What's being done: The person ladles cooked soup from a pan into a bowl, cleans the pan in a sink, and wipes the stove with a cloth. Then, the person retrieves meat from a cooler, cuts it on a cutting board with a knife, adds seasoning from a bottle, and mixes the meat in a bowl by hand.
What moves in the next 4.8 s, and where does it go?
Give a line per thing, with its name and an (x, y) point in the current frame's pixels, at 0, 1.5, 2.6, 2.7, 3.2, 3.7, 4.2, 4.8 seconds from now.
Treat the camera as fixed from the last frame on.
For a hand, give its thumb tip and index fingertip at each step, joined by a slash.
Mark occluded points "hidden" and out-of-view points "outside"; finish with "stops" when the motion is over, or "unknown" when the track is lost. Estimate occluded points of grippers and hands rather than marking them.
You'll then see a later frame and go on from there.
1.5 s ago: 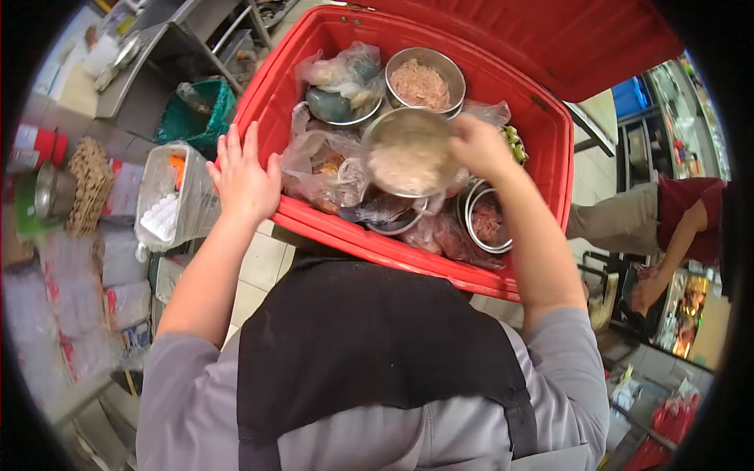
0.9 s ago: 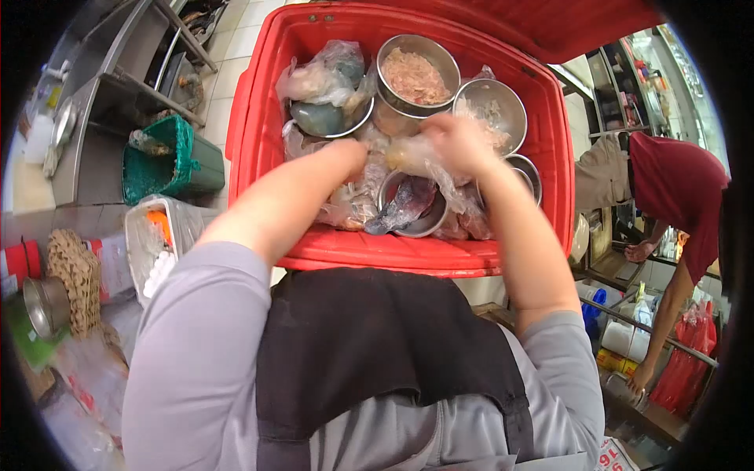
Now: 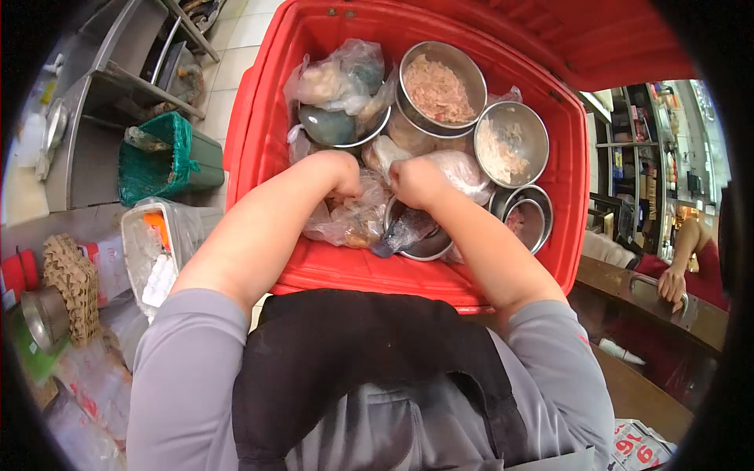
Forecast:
large clear plastic bag: (382, 162) (432, 173) (396, 147) (397, 147) (375, 139) (369, 146) (368, 141) (381, 145)
left hand: (355, 194)/(337, 192) (403, 198)/(395, 183) (354, 91)/(360, 96) (354, 86)/(359, 93) (372, 102)/(362, 105) (371, 117)/(367, 113) (377, 116)/(374, 112) (375, 120)/(379, 113)
right hand: (396, 179)/(397, 178) (454, 148)/(448, 146) (430, 153)/(421, 141) (436, 154)/(427, 141) (389, 200)/(372, 161) (381, 175)/(373, 161) (379, 162)/(379, 157) (399, 160)/(405, 156)

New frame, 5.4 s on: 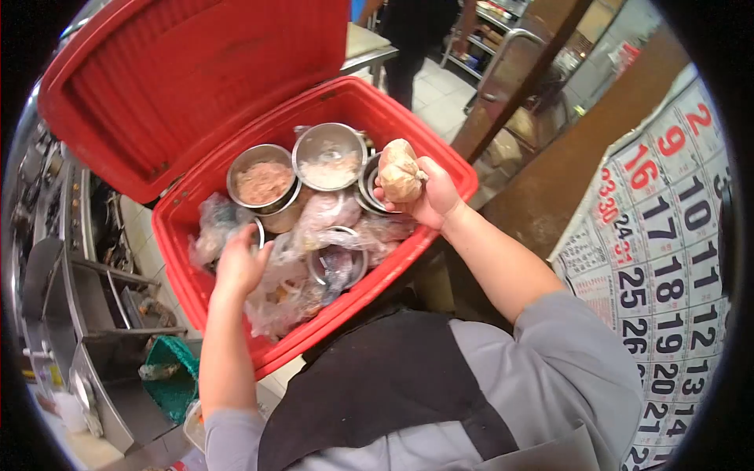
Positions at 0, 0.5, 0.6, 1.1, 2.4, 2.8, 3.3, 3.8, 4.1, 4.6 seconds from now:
portion of raw chicken meat: (399, 172) (476, 148) (477, 148) (478, 145) (476, 56) (423, 31) (353, 9) (322, 25) (326, 23) (337, 14)
small clear plastic meat bag: (399, 172) (476, 148) (477, 146) (478, 144) (476, 56) (423, 30) (353, 9) (321, 25) (326, 22) (338, 14)
left hand: (269, 249)/(253, 231) (306, 301)/(285, 294) (307, 299)/(287, 293) (289, 292)/(282, 292) (470, 57)/(466, 58) (417, 26)/(416, 31) (354, 10)/(355, 12) (323, 24)/(326, 26) (328, 21)/(331, 22) (342, 13)/(344, 14)
right hand: (413, 158)/(384, 163) (485, 132)/(464, 135) (490, 132)/(466, 134) (481, 149)/(474, 133) (479, 60)/(475, 54) (478, 62)/(478, 62) (423, 32)/(423, 34) (356, 11)/(354, 14) (313, 10)/(307, 10) (297, 17)/(293, 19)

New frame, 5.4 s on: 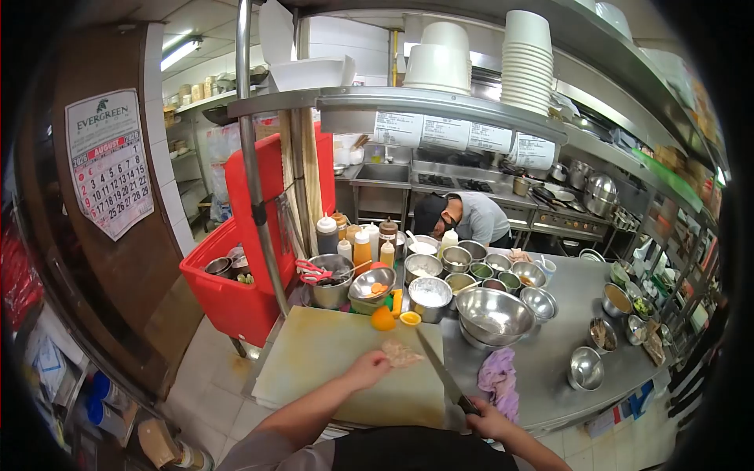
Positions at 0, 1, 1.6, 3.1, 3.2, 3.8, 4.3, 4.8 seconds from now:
portion of raw chicken meat: (401, 353) (400, 354) (392, 356) (395, 358) (399, 359) (374, 348) (387, 343) (514, 372)
small clear plastic meat bag: (398, 353) (399, 355) (389, 356) (408, 359) (414, 359) (389, 349) (405, 344) (527, 368)
black-handled chef's knife: (445, 376) (421, 368) (393, 378) (442, 370) stops
small steel mixing bowl: (584, 369) (584, 369) (584, 369) (584, 369) (586, 368) (555, 363) (524, 379) (522, 379)
left hand: (388, 365)/(385, 366) (389, 361)/(387, 362) (379, 371)/(372, 369) (410, 370)/(403, 336) (416, 375)/(410, 335) (402, 350)/(377, 336) (398, 321)/(410, 330) (536, 348)/(526, 358)
right hand: (464, 419)/(463, 401) (442, 411)/(441, 382) (426, 411)/(409, 386) (589, 387)/(597, 389) (590, 386)/(596, 387) (576, 375)/(580, 363) (550, 389)/(549, 380) (546, 389)/(547, 379)

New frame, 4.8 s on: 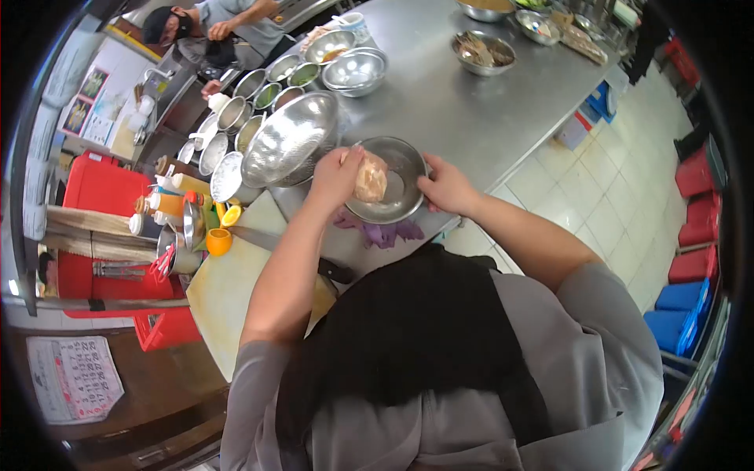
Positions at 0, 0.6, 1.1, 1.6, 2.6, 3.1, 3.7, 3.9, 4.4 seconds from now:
portion of raw chicken meat: (370, 179) (387, 183) (394, 182) (387, 175) (394, 190) stops
small clear plastic meat bag: (369, 175) (385, 176) (387, 176) (380, 168) (245, 153) (222, 190) hidden hidden hidden
large steel colander: (291, 139) (291, 139) (291, 139) (291, 139) (291, 139) (279, 106) (279, 143) (293, 140) (293, 140)
left hand: (356, 146)/(361, 160) (394, 136)/(383, 158) (386, 151)/(377, 167) (369, 128)/(378, 143) (208, 148)/(228, 137) (191, 195)/(208, 185) (228, 251)/(220, 255) (242, 257)/(232, 263) (247, 255)/(233, 260)
right hand: (421, 182)/(420, 160) (395, 158)/(390, 156) (388, 151)/(387, 153) (396, 168)/(390, 155) (353, 147)/(342, 113) (310, 123)/(321, 114) (299, 134)/(307, 122) (278, 86)/(287, 84) (227, 82)/(234, 76)

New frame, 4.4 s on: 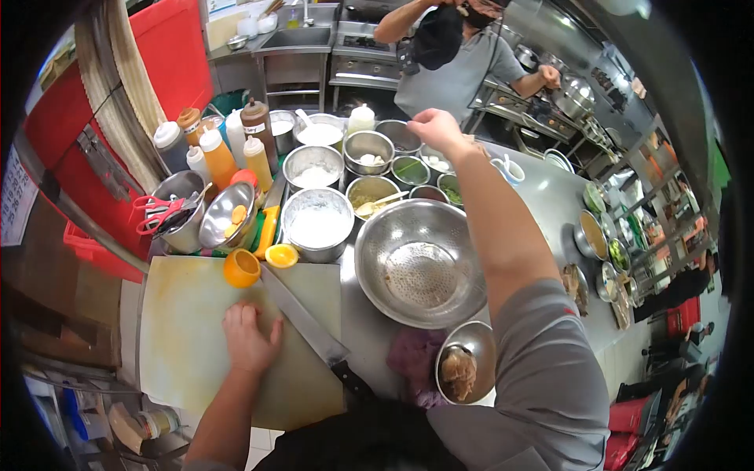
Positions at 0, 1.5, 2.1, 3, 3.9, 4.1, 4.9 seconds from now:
squeeze bottle of yellow liquid: (360, 120) (533, 370) (532, 374) (546, 295) (361, 117) (357, 121) (378, 131)
right hand: (409, 125)/(415, 124) (530, 390)/(528, 355) (540, 393)/(538, 361) (557, 279)/(542, 264) (360, 115)/(362, 112) (354, 132)/(357, 131) (462, 410)/(443, 379)

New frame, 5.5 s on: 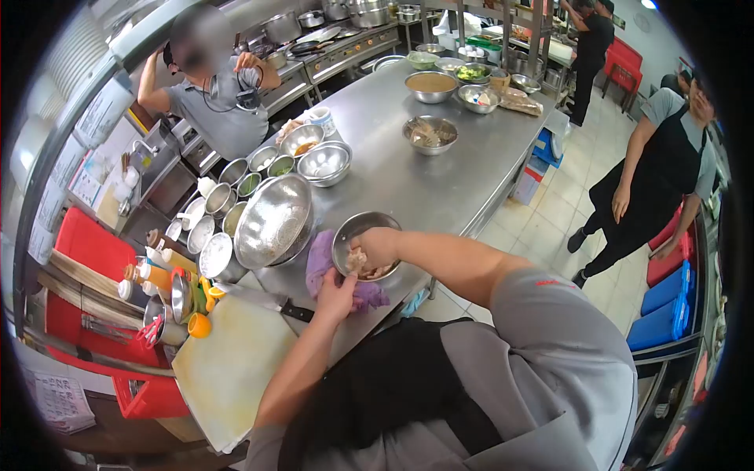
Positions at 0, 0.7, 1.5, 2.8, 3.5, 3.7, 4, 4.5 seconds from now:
portion of raw chicken meat: (359, 260) (388, 243) (408, 297) (598, 325) (632, 223) (637, 212) (640, 176) (625, 141)
small steel mixing bowl: (368, 245) (390, 253) (421, 285) (598, 328) (633, 226) (641, 213) (635, 181) (628, 141)
left hand: (353, 276)/(344, 271) (370, 275)/(371, 268) (389, 304)/(398, 300) (592, 333)/(590, 330) (626, 213)/(627, 217) (635, 199)/(635, 204) (632, 170)/(633, 177) (622, 130)/(621, 134)
right hand: (369, 269)/(358, 255) (375, 233)/(387, 238) (417, 308)/(403, 292) (607, 324)/(609, 324) (637, 227)/(632, 210) (639, 208)/(638, 203) (648, 178)/(644, 169) (628, 136)/(626, 132)

